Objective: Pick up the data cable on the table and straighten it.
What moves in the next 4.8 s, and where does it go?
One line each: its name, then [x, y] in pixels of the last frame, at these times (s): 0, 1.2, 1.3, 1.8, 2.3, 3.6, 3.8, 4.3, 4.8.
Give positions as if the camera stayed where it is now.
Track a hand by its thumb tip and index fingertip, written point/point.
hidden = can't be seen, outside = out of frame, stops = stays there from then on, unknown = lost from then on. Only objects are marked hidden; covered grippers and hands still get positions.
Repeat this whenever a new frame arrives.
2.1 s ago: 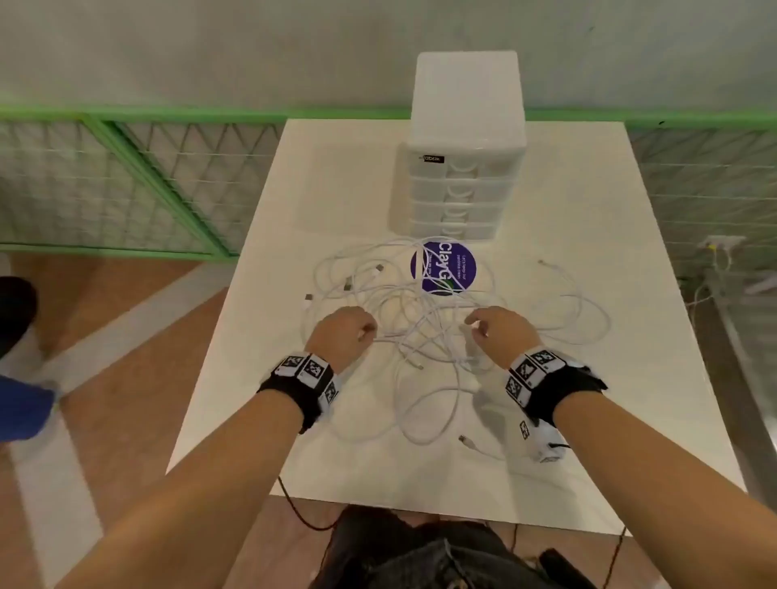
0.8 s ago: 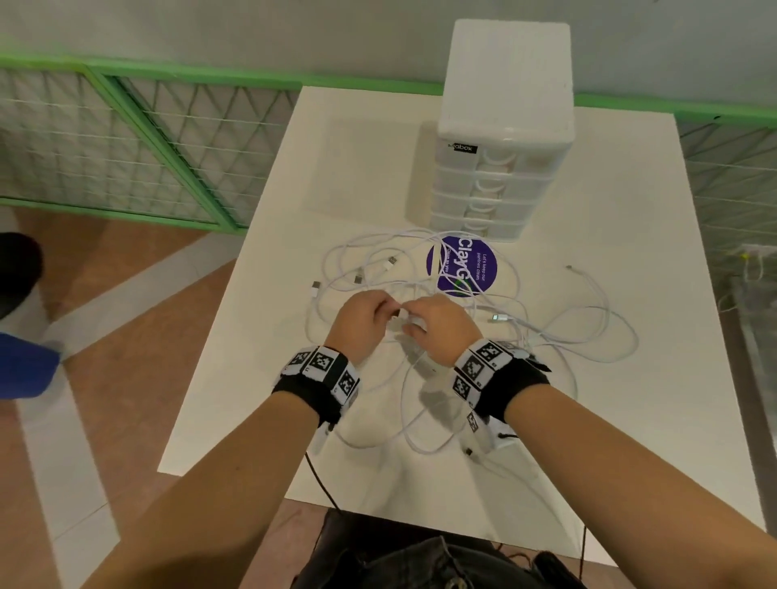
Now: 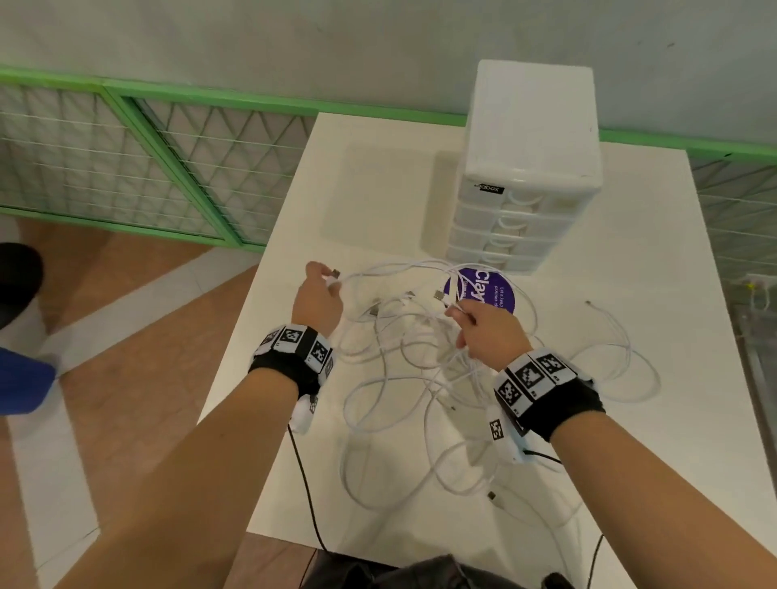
bunch of white data cables: [407, 340] [403, 312] [401, 313] [400, 320] [416, 320] [510, 408] [503, 406] [481, 361] [482, 362]
left hand: [331, 284]/[325, 274] [386, 258]/[381, 258] [378, 259]/[370, 256] [373, 286]/[366, 280] [372, 241]/[369, 238] [502, 301]/[499, 298] [505, 295]/[508, 315] [535, 251]/[518, 233] [541, 196]/[538, 224]
right hand: [454, 307]/[451, 319] [415, 291]/[401, 284] [416, 294]/[401, 285] [401, 308]/[405, 303] [440, 258]/[440, 265] [550, 335]/[524, 337] [534, 316]/[510, 326] [500, 273]/[493, 264] [463, 279]/[473, 233]

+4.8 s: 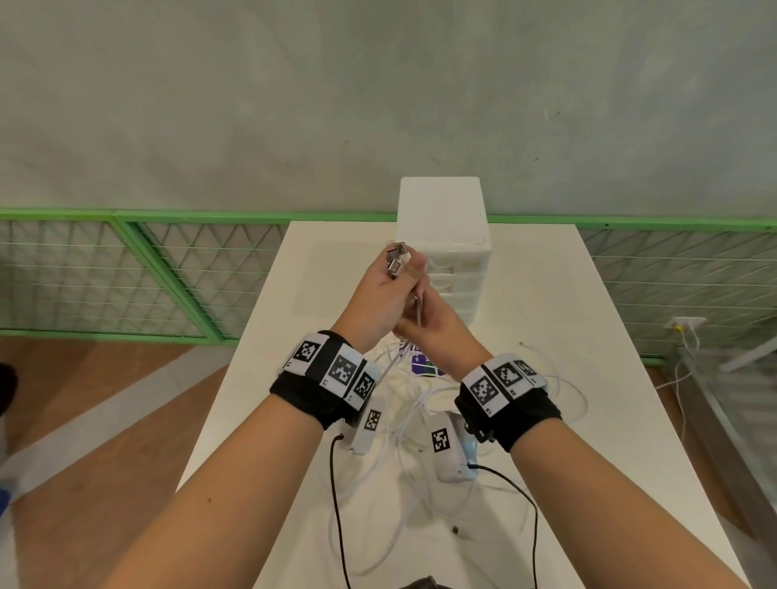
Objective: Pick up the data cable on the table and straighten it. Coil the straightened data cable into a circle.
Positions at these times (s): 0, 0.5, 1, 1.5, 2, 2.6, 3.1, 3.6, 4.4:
bunch of white data cables: [407, 370] [403, 348] [413, 354] [411, 365] [424, 355] [417, 327] [431, 327] [420, 336] [409, 329]
left hand: [421, 250]/[423, 267] [341, 216]/[348, 230] [356, 244]/[358, 263] [401, 286]/[409, 320] [418, 264]/[430, 314] [343, 165]/[357, 216] [309, 168]/[335, 213] [412, 214]/[406, 264] [375, 236]/[368, 266]
right hand: [387, 313]/[389, 280] [397, 363]/[401, 331] [408, 316]/[404, 324] [406, 304]/[407, 320] [434, 262]/[421, 269] [416, 330]/[418, 349] [451, 352]/[452, 333] [392, 269]/[399, 233] [421, 322]/[406, 326]

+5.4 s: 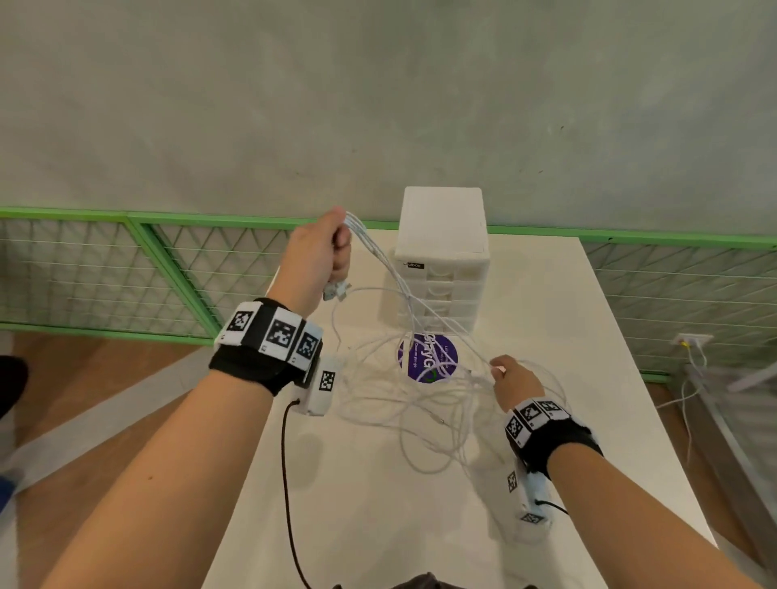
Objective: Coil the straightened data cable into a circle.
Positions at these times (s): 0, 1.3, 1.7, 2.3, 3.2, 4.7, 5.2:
bunch of white data cables: [419, 328] [410, 324] [418, 308] [422, 276] [403, 312] [409, 291] [415, 277]
left hand: [338, 212]/[335, 242] [374, 218]/[385, 257] [323, 204]/[347, 229] [398, 136]/[425, 178] [364, 198]/[383, 236] [374, 205]/[405, 236] [382, 222]/[384, 270]
right hand: [499, 374]/[494, 366] [442, 300]/[435, 265] [493, 353]/[482, 350] [461, 274]/[462, 252] [508, 374]/[514, 365] [405, 303]/[400, 313] [479, 263]/[467, 255]

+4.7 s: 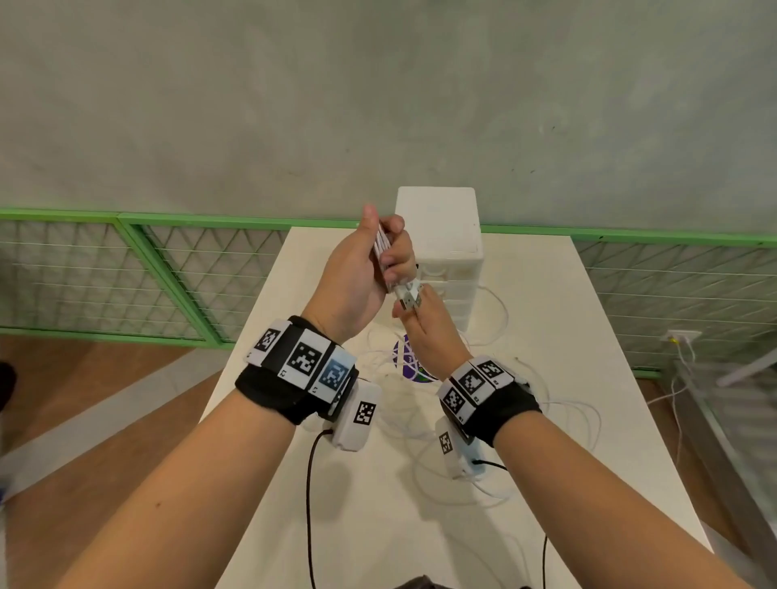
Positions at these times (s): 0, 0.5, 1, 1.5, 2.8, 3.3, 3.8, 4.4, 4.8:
bunch of white data cables: [403, 291] [409, 278] [385, 280] [369, 320] [360, 290] [377, 302] [395, 295] [384, 276] [354, 276]
left hand: [367, 206]/[399, 237] [376, 223]/[378, 271] [314, 175]/[338, 212] [348, 222]/[353, 240] [334, 163]/[356, 200] [382, 264]/[370, 291] [398, 232]/[397, 265] [359, 194]/[378, 231] [344, 179]/[368, 212]
right hand: [399, 304]/[394, 314] [472, 262]/[460, 255] [434, 344]/[431, 369] [400, 350]/[417, 380] [400, 359]/[401, 369] [423, 333]/[422, 349] [396, 326]/[447, 260] [403, 315]/[398, 318] [385, 344]/[379, 348]

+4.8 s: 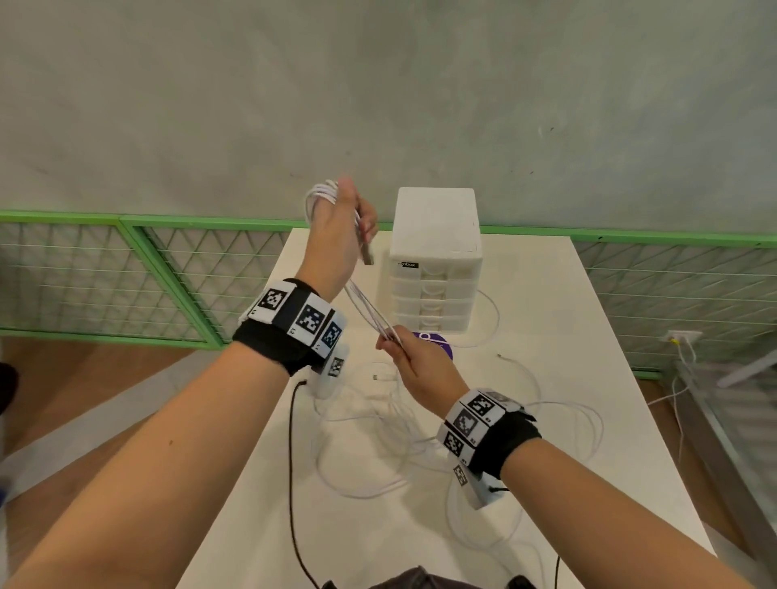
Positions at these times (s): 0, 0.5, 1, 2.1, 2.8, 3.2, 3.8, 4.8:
bunch of white data cables: [354, 273] [404, 315] [394, 325] [394, 285] [365, 278] [392, 308] [373, 304] [421, 325]
left hand: [345, 179]/[368, 210] [429, 303]/[400, 326] [410, 281]/[400, 316] [380, 228]/[380, 263] [331, 215]/[351, 233] [401, 264]/[401, 282] [371, 259]/[378, 272] [426, 279]/[416, 321]
right hand: [386, 341]/[380, 345] [418, 287]/[403, 278] [410, 280]/[392, 288] [416, 318]/[402, 319] [376, 378]/[383, 388] [404, 314]/[397, 322] [401, 342]/[401, 354] [449, 281]/[433, 297]

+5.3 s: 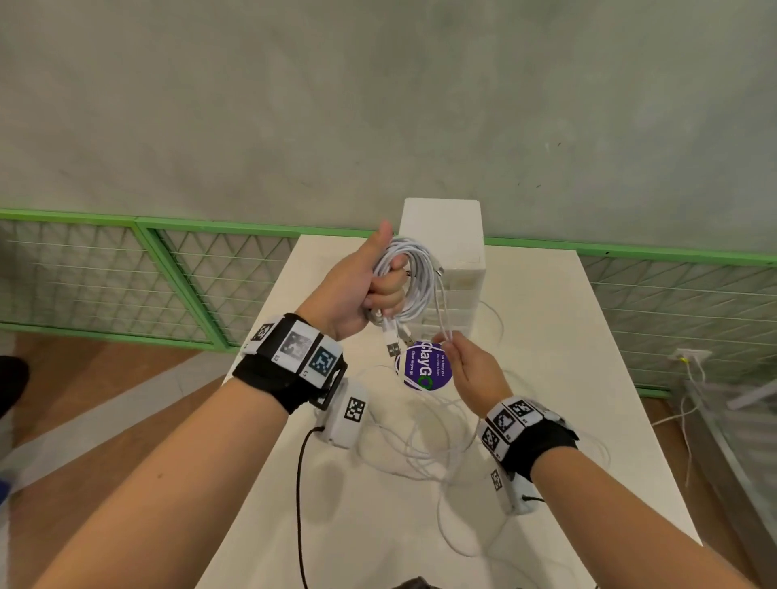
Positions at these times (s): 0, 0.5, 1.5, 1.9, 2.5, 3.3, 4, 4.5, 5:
bunch of white data cables: [409, 285] [379, 286] [423, 340] [398, 287] [363, 279] [410, 334] [403, 301] [356, 292] [395, 353]
left hand: [388, 224]/[397, 271] [347, 228]/[375, 252] [424, 305]/[414, 330] [370, 235]/[386, 267] [343, 228]/[350, 247] [417, 306]/[395, 332] [403, 254]/[398, 280] [391, 296]/[370, 286] [413, 316]/[403, 362]
right hand: [445, 342]/[431, 342] [394, 385]/[382, 357] [436, 304]/[420, 296] [433, 357]/[415, 353] [404, 367]/[395, 372] [440, 327]/[430, 325] [400, 382]/[383, 378] [383, 369]/[372, 359] [411, 328]/[407, 324]

